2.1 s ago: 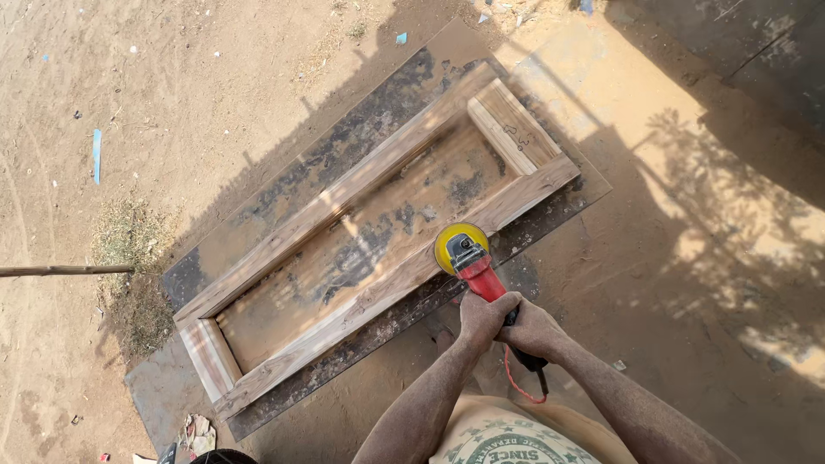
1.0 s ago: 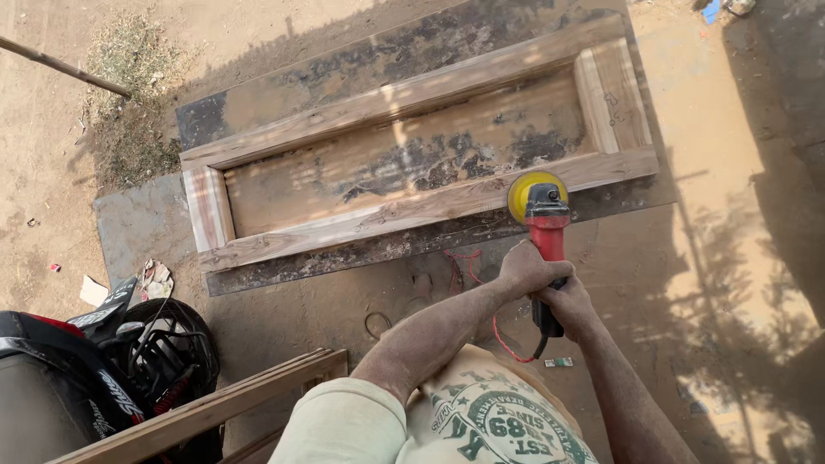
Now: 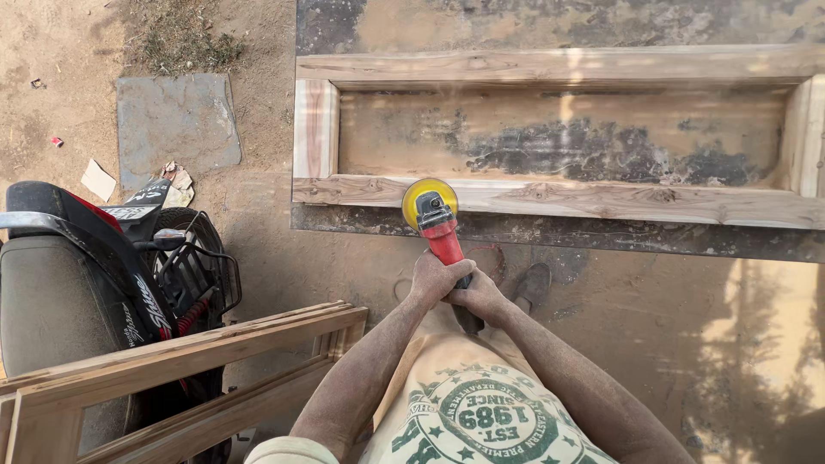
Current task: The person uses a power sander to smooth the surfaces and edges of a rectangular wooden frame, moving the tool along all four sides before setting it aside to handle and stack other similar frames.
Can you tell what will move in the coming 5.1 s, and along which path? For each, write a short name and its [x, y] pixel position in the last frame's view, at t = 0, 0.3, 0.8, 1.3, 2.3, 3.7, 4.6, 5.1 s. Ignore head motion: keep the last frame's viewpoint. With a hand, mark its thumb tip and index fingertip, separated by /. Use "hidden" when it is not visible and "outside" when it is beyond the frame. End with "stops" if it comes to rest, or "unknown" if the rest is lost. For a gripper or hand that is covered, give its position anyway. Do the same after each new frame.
red power sander with yellow disc: [440, 233] [388, 231] [473, 236] [605, 250] [498, 250] [316, 106] [323, 153] [332, 164]
left hand: [470, 264]/[450, 260] [420, 254]/[408, 257] [504, 272]/[484, 263] [630, 297]/[597, 279] [530, 287]/[502, 274] [345, 119]/[344, 130] [351, 159]/[349, 169] [363, 165]/[364, 181]
right hand: [441, 298]/[447, 280] [397, 292]/[402, 266] [473, 300]/[489, 279] [578, 312]/[592, 305] [496, 316]/[504, 300] [329, 159]/[348, 146] [347, 198]/[361, 178] [359, 205]/[368, 189]

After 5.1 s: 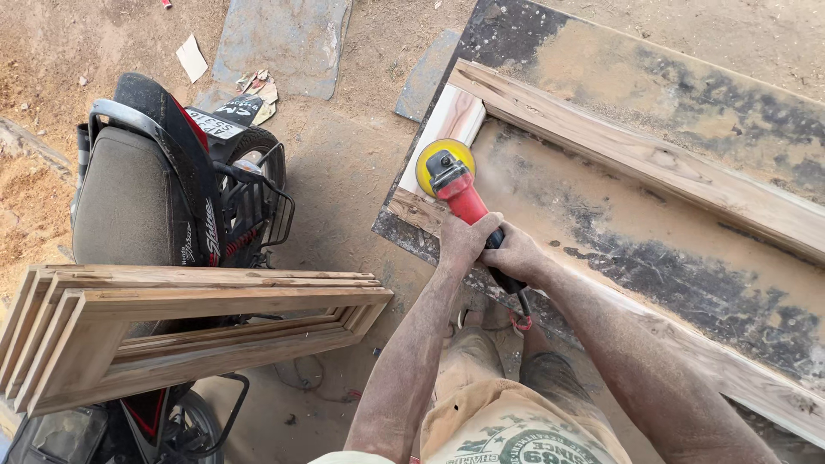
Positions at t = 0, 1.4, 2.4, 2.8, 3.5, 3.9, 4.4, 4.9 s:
red power sander with yellow disc: [459, 195] [539, 142] [707, 238] [772, 287] outside outside outside outside
left hand: [496, 216]/[482, 225] [567, 180]/[539, 178] [723, 289]/[685, 270] [783, 343]/[735, 312] outside outside outside outside
right hand: [473, 258]/[482, 235] [521, 210]/[541, 200] [662, 294]/[674, 293] [714, 336]/[721, 336] outside outside outside outside

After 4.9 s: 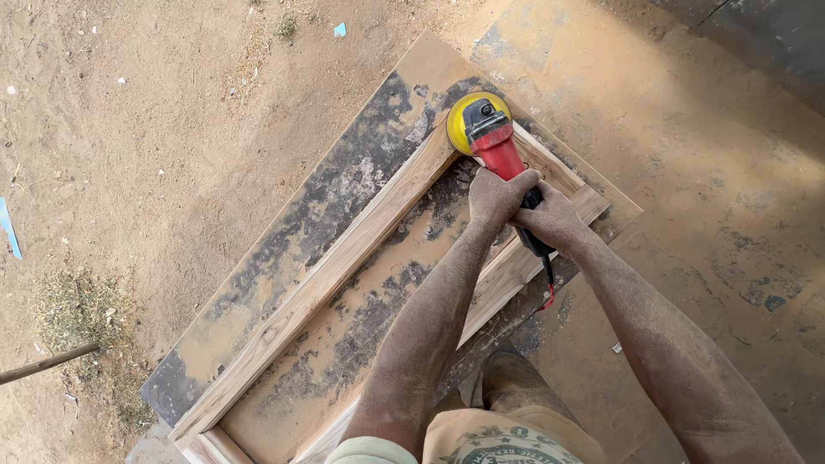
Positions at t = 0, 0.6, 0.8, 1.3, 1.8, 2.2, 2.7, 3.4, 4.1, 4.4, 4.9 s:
red power sander with yellow disc: [496, 150] [528, 163] [544, 167] [490, 154] [474, 176] [458, 195] [477, 153] [436, 221] [392, 276] [354, 303] [292, 355]
left hand: [536, 176]/[510, 185] [570, 190]/[545, 206] [585, 200]/[554, 206] [531, 184]/[504, 190] [515, 201]/[494, 212] [503, 215]/[488, 220] [522, 179]/[495, 192] [476, 240]/[458, 249] [427, 287]/[418, 290] [387, 313]/[384, 317] [318, 358]/[321, 360]
right hand: [506, 220]/[522, 197] [537, 234]/[550, 213] [550, 243]/[564, 219] [500, 227]/[510, 204] [489, 247]/[493, 226] [479, 261]/[487, 229] [494, 223]/[499, 200] [459, 284]/[462, 265] [416, 331]/[423, 307] [383, 356]/[388, 334] [322, 399]/[334, 377]

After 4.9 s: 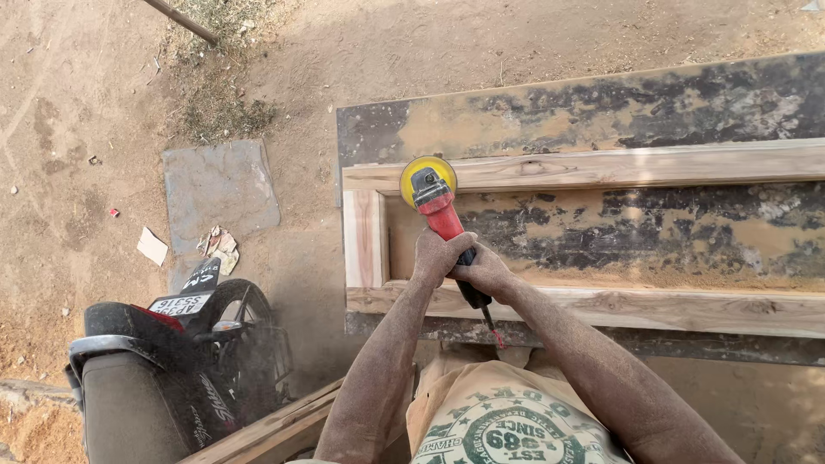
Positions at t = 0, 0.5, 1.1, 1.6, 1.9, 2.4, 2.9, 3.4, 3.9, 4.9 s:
red power sander with yellow disc: [440, 213] [354, 231] [462, 207] [587, 209] [717, 220] outside outside outside outside outside
left hand: [472, 236]/[457, 239] [385, 240]/[382, 246] [492, 230]/[481, 234] [621, 247]/[596, 245] [755, 266]/[706, 258] outside outside outside outside outside
right hand: [442, 273]/[453, 262] [372, 280]/[390, 260] [466, 265]/[488, 247] [577, 274]/[590, 259] [691, 284]/[701, 270] outside [824, 360]/[822, 350] [817, 380]/[816, 374] outside outside

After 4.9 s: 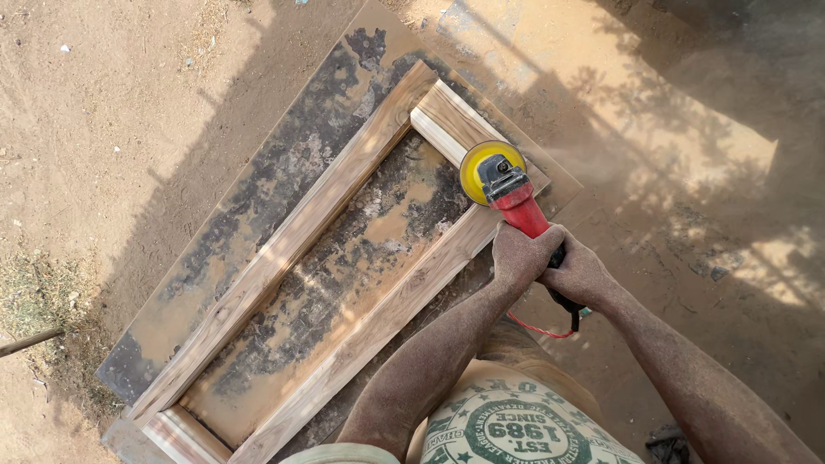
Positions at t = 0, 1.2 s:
red power sander with yellow disc: [517, 204] [447, 134]
left hand: [559, 232]/[526, 234] [487, 164]/[463, 172]
right hand: [531, 275]/[544, 238] [461, 209]/[479, 177]

